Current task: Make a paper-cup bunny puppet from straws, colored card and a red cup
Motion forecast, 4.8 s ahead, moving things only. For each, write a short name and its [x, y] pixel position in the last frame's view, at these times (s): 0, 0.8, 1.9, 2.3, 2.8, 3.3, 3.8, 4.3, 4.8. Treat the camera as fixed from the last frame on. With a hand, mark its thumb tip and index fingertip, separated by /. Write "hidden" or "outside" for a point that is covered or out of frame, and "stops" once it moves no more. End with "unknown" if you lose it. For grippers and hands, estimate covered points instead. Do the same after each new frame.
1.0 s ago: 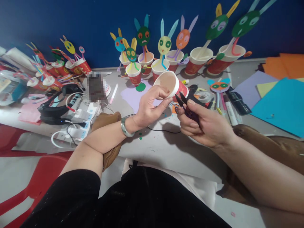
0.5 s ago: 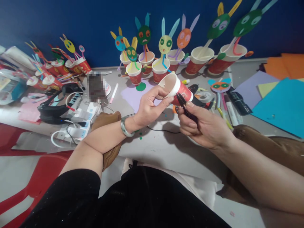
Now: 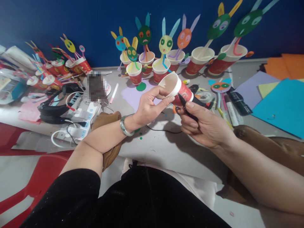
left hand: [176, 98]/[170, 97] [175, 97]/[169, 97] [174, 98]/[170, 97] [168, 90]/[165, 94] [174, 96]/[168, 98] [176, 98]/[169, 100] [176, 99]/[170, 100] [175, 97]/[170, 99] [174, 96]/[169, 98]
right hand: [180, 101]/[181, 112] [183, 99]/[182, 111] [183, 99]/[184, 112] [177, 108]/[184, 113] [179, 107]/[186, 110] [180, 107]/[187, 111] [180, 107]/[187, 111] [179, 106]/[187, 111] [183, 98]/[185, 111]

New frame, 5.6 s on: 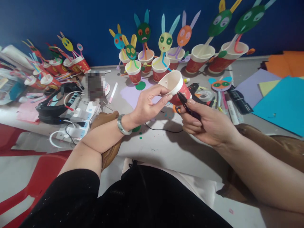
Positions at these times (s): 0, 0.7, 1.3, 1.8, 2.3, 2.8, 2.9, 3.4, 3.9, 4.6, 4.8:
red paper cup: [175, 88] [176, 89] [172, 105] [171, 108] [172, 104] [172, 104] [172, 106] [172, 112] [171, 115] [170, 117] [170, 119]
small black snips: [188, 107] [188, 107] [197, 102] [195, 103] [194, 104] [194, 102] [194, 104] [193, 106] [193, 108] [191, 111] [192, 111]
left hand: [175, 95]/[169, 98] [175, 95]/[170, 96] [175, 93]/[166, 99] [178, 98]/[169, 101] [178, 101]/[170, 100] [177, 97]/[169, 100] [177, 98]/[168, 101] [179, 104]/[168, 105] [177, 105]/[168, 107] [178, 106]/[168, 109] [179, 108]/[168, 111]
right hand: [182, 97]/[183, 111] [185, 99]/[185, 111] [187, 105]/[195, 100] [185, 106]/[192, 100] [184, 105]/[191, 104] [183, 105]/[192, 102] [184, 106]/[193, 102] [186, 110]/[191, 105] [185, 111]/[191, 109] [185, 113]/[193, 112] [184, 114]/[192, 113]

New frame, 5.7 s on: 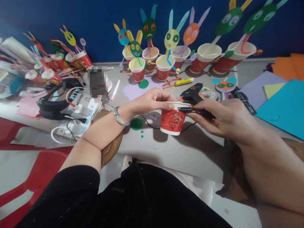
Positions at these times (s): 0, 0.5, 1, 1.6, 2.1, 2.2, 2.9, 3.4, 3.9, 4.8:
red paper cup: [173, 118] [173, 118] [176, 114] [176, 115] [178, 104] [183, 94] [185, 90] [181, 94] [177, 114] [181, 95]
small black snips: [195, 111] [194, 111] [224, 91] [198, 101] [204, 95] [208, 92] [228, 88] [211, 93] [201, 103] [189, 112]
left hand: [184, 108]/[173, 110] [183, 108]/[172, 109] [184, 103]/[172, 105] [184, 110]/[172, 106] [179, 106]/[180, 89] [181, 112]/[180, 78] [184, 100]/[181, 88] [179, 92]/[184, 87] [182, 113]/[174, 110] [181, 95]/[178, 91]
right hand: [189, 113]/[197, 111] [188, 114]/[191, 114] [217, 95]/[214, 94] [187, 104]/[188, 109] [189, 98]/[195, 104] [193, 94]/[198, 99] [203, 91]/[207, 83] [191, 97]/[198, 100] [180, 105]/[186, 108] [185, 102]/[180, 113]

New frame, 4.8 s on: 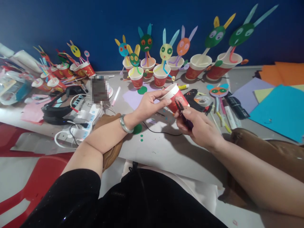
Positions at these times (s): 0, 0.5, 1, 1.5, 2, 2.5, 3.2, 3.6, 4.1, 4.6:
red paper cup: [176, 100] [181, 98] [180, 97] [182, 99] [182, 100] [182, 100] [183, 100] [182, 100] [177, 101] [170, 110]
small black snips: [184, 116] [184, 116] [184, 118] [184, 118] [183, 118] [183, 119] [183, 119] [183, 119] [182, 119] [186, 109]
left hand: [176, 101]/[174, 97] [178, 104]/[172, 99] [178, 106]/[168, 104] stops
right hand: [180, 107]/[176, 117] [179, 106]/[176, 117] [178, 107]/[175, 117] [177, 107]/[175, 116] [176, 109]/[175, 117] [176, 110]/[174, 117] [177, 109]/[174, 118] [177, 109]/[175, 118] [176, 110]/[175, 120] [180, 111]/[184, 106]

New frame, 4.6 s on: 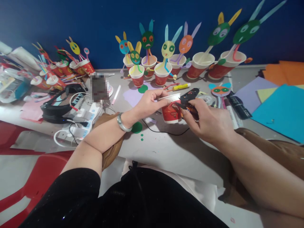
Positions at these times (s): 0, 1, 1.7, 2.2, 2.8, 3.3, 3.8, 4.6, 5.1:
red paper cup: [171, 109] [170, 107] [171, 100] [173, 104] [171, 112] [170, 114] [168, 116] [170, 110] [174, 102]
left hand: [175, 99]/[169, 102] [176, 101]/[169, 102] [178, 101]/[170, 104] [178, 100]/[171, 103] [178, 105]/[168, 105] [178, 103]/[168, 105] [177, 101]/[167, 106] [178, 103]/[168, 104] [179, 102]/[172, 105]
right hand: [181, 110]/[185, 105] [179, 111]/[184, 111] [180, 110]/[182, 107] [183, 110]/[185, 108] [183, 111]/[183, 111] [182, 112]/[183, 112] [182, 113]/[182, 111] [183, 112]/[186, 112] [183, 110]/[185, 109]

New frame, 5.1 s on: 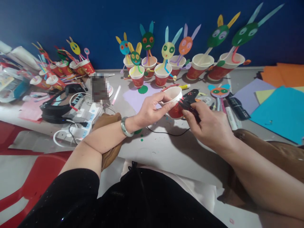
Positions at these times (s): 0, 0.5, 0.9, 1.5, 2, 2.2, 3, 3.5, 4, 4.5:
red paper cup: [173, 103] [175, 104] [175, 105] [172, 108] [171, 113] [170, 117] [167, 121] [164, 124] [161, 130] [158, 132]
small black snips: [190, 108] [190, 107] [189, 108] [189, 109] [189, 110] [189, 112] [188, 116] [189, 118] [187, 123] [185, 126]
left hand: [179, 103]/[171, 106] [179, 103]/[172, 107] [180, 104]/[172, 106] [178, 104]/[171, 104] [178, 104]/[170, 106] [179, 105]/[168, 107] [179, 108]/[167, 112] [181, 110]/[165, 114] [181, 118]/[164, 120] [176, 124]/[163, 122]
right hand: [183, 111]/[184, 109] [184, 111]/[186, 111] [184, 111]/[187, 113] [183, 111]/[188, 113] [184, 112]/[188, 113] [183, 114]/[186, 113] [183, 118]/[183, 117] [186, 119]/[188, 119] [184, 124]/[189, 125] [184, 127]/[191, 131]

